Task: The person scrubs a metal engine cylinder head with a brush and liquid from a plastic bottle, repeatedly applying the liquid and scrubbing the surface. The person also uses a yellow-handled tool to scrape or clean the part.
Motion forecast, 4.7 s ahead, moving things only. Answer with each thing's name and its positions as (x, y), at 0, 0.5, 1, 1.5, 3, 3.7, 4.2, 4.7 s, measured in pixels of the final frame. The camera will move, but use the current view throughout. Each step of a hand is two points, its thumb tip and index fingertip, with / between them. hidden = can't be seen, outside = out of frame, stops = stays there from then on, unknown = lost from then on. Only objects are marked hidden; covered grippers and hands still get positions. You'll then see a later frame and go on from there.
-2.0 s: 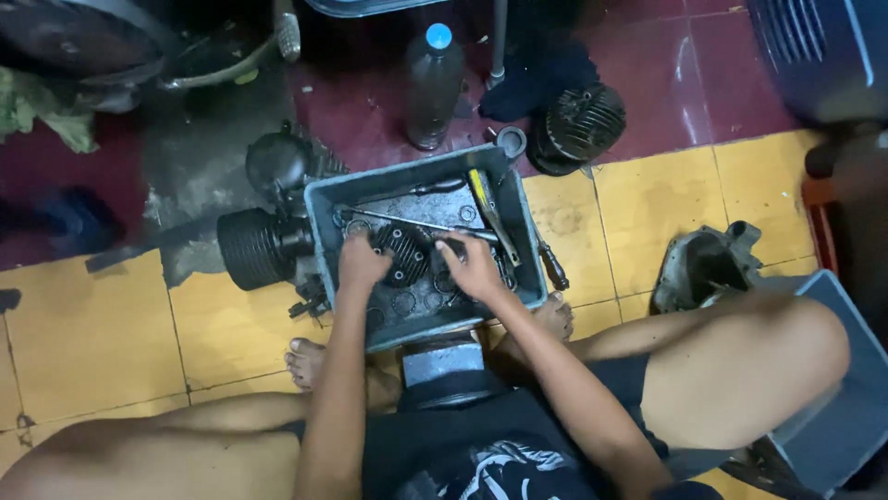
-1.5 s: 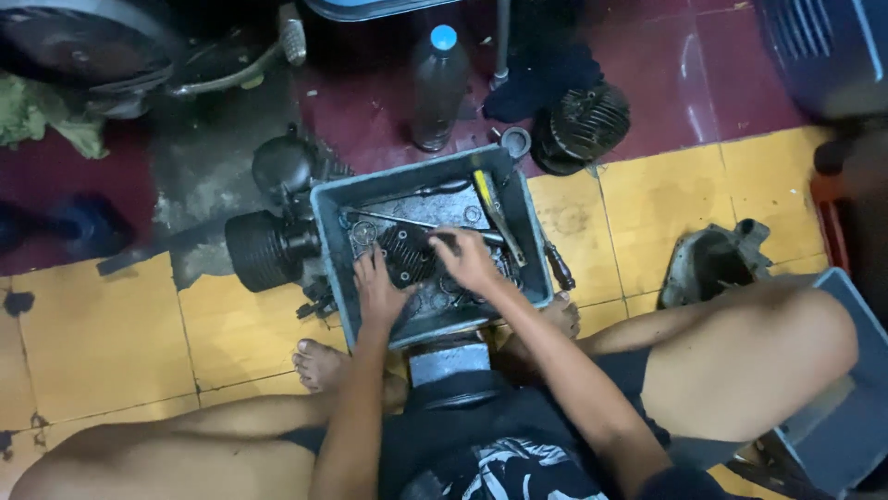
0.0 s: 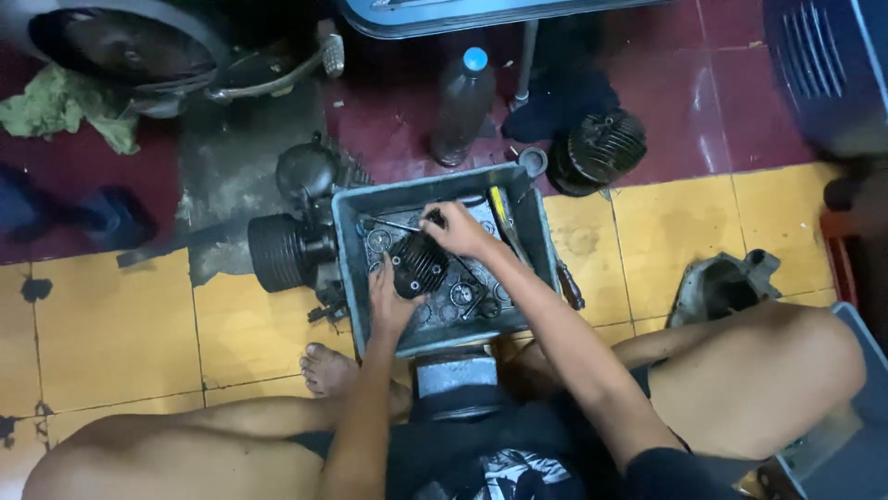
dark-handled cleaning brush: (431, 224) (411, 230) (435, 230) (450, 251) (474, 280) (469, 280) (475, 274) (479, 269)
right hand: (420, 224)/(419, 221) (401, 232)/(398, 231) (433, 230)/(429, 229) (442, 243)/(437, 243) (475, 273)/(470, 269) (471, 275)/(464, 275) (476, 263)/(468, 263) (486, 257)/(477, 255)

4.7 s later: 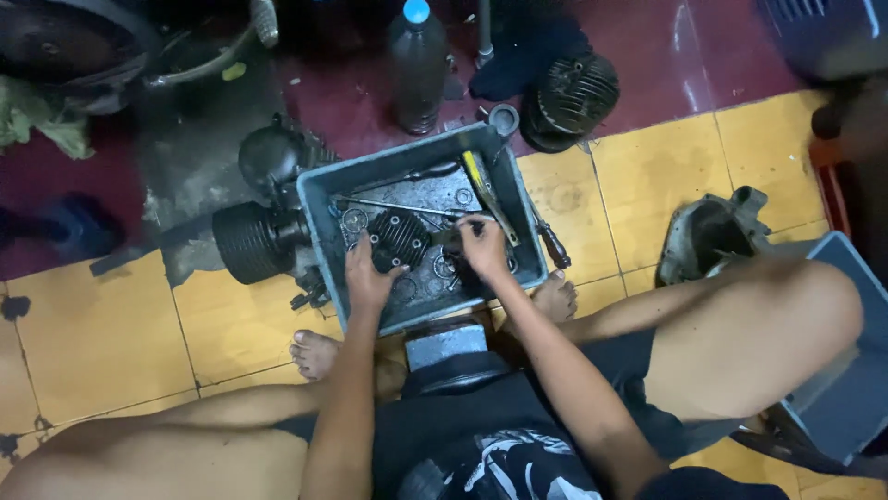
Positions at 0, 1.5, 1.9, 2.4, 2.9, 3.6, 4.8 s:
black finned cylinder head: (397, 239) (397, 240) (397, 240) (397, 239) (396, 239) (392, 248) (379, 259)
dark-handled cleaning brush: (458, 236) (433, 233) (434, 231) (421, 221) (402, 198) (369, 197) (357, 228)
left hand: (401, 270)/(366, 232) (404, 270)/(365, 232) (403, 269)/(365, 230) (401, 268)/(366, 231) (404, 268)/(364, 236) (406, 274)/(376, 272) (393, 277)/(383, 279)
right hand: (463, 223)/(455, 223) (428, 233)/(422, 231) (426, 216)/(422, 213) (410, 215)/(407, 211) (397, 197)/(396, 191) (361, 207)/(358, 203) (354, 235)/(354, 231)

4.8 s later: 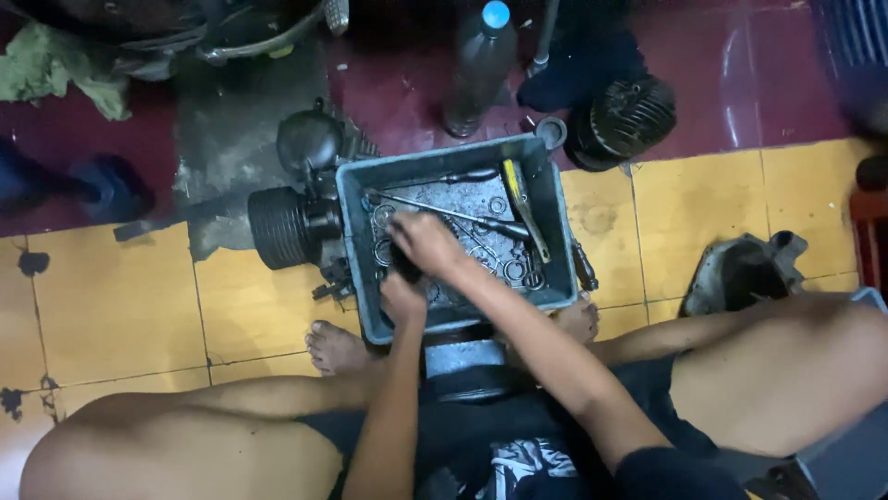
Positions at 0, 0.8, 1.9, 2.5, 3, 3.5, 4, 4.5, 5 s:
black finned cylinder head: (407, 260) (425, 244) (424, 245) (423, 246) (423, 244) (423, 245) (424, 244) (422, 243) (429, 245)
dark-handled cleaning brush: (394, 228) (462, 230) (472, 225) (477, 223) (494, 220) (477, 222) (503, 216) (485, 221) (494, 222)
left hand: (418, 279)/(409, 280) (436, 269)/(401, 274) (432, 270)/(402, 273) (438, 270)/(402, 276) (437, 269)/(403, 277) (431, 274)/(404, 277) (432, 274)/(403, 276) (432, 272)/(404, 275) (441, 274)/(396, 241)
right hand: (391, 235)/(391, 231) (456, 224)/(452, 222) (463, 216)/(460, 218) (478, 216)/(475, 215) (486, 207)/(483, 204) (472, 218)/(468, 219) (495, 202)/(493, 200) (479, 213)/(478, 212) (489, 213)/(487, 210)

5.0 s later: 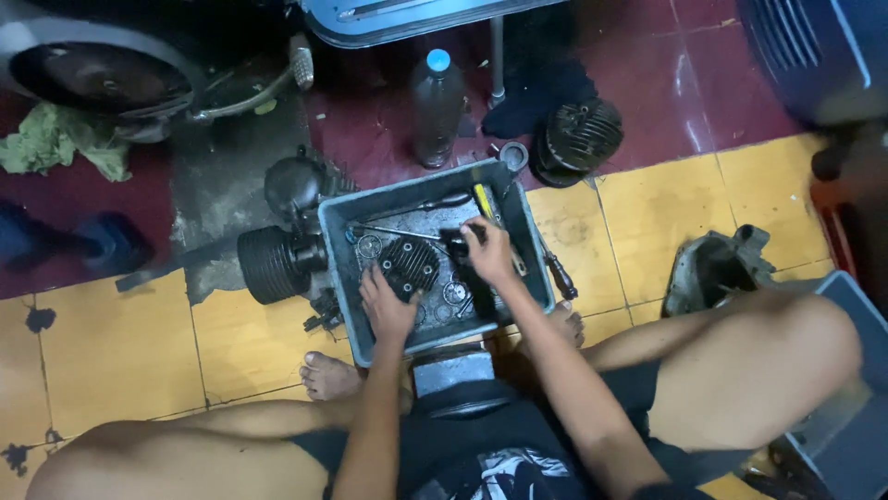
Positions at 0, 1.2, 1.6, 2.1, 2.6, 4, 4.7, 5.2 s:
dark-handled cleaning brush: (465, 239) (477, 239) (480, 242) (471, 246) (460, 252) (452, 253) (467, 241) (461, 244)
left hand: (421, 293)/(376, 266) (440, 283)/(387, 242) (425, 283)/(398, 252) (409, 272)/(388, 254) (399, 269)/(385, 258) (399, 264)/(383, 256) (406, 265)/(386, 256) (400, 260)/(383, 256)
right hand: (459, 231)/(457, 228) (477, 229)/(476, 227) (483, 231)/(480, 230) (471, 237)/(468, 240) (461, 242)/(458, 237) (452, 252)/(448, 249) (464, 237)/(459, 236) (458, 238)/(456, 235)

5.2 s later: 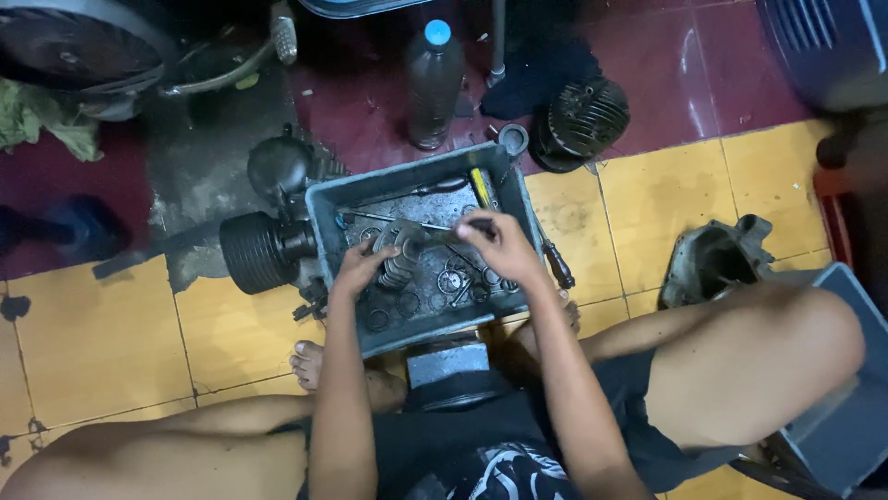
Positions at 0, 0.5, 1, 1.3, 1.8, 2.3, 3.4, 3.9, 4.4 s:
black finned cylinder head: (398, 254) (400, 255) (399, 258) (400, 260) (400, 260) (401, 260) (414, 264) stops
dark-handled cleaning brush: (457, 235) (454, 251) (461, 223) (456, 234) (441, 244) (459, 232) (469, 232) (453, 253) (445, 268)
left hand: (392, 247)/(374, 242) (387, 249)/(372, 243) (396, 258)/(376, 246) (401, 258)/(381, 245) (404, 260)/(383, 245) (406, 262)/(385, 249) (430, 276)/(386, 246) (436, 296)/(394, 246) (434, 294)/(391, 245)
right hand: (454, 228)/(451, 225) (443, 249)/(439, 249) (456, 220)/(452, 215) (460, 231)/(454, 223) (437, 243)/(433, 236) (452, 223)/(449, 227) (470, 222)/(469, 219) (445, 244)/(445, 245) (438, 261)/(438, 255)

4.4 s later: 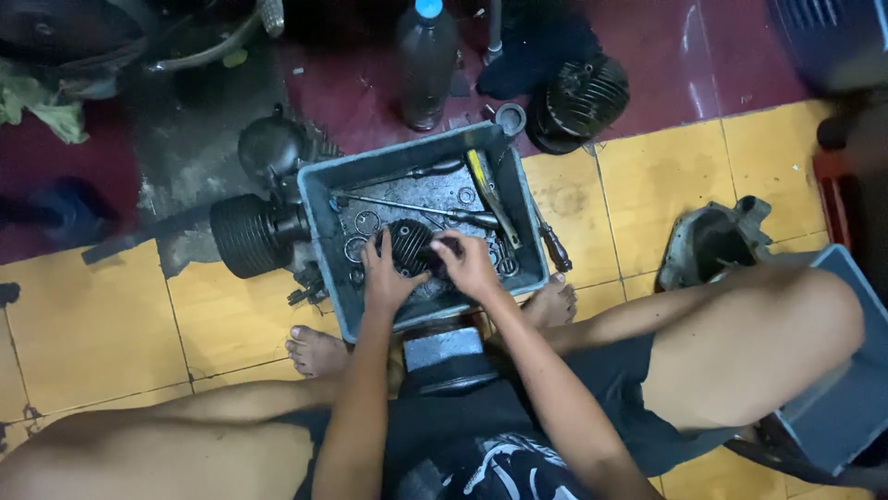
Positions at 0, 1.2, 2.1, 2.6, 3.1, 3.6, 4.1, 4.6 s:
dark-handled cleaning brush: (440, 251) (436, 256) (447, 246) (446, 252) (452, 238) (450, 242) (465, 222) (458, 230)
right hand: (432, 244)/(433, 238) (431, 249)/(426, 242) (441, 239)/(440, 236) (438, 246)/(436, 239) (446, 227)/(443, 218) (445, 233)/(447, 227) (462, 213)/(461, 211) (454, 218)/(455, 214)

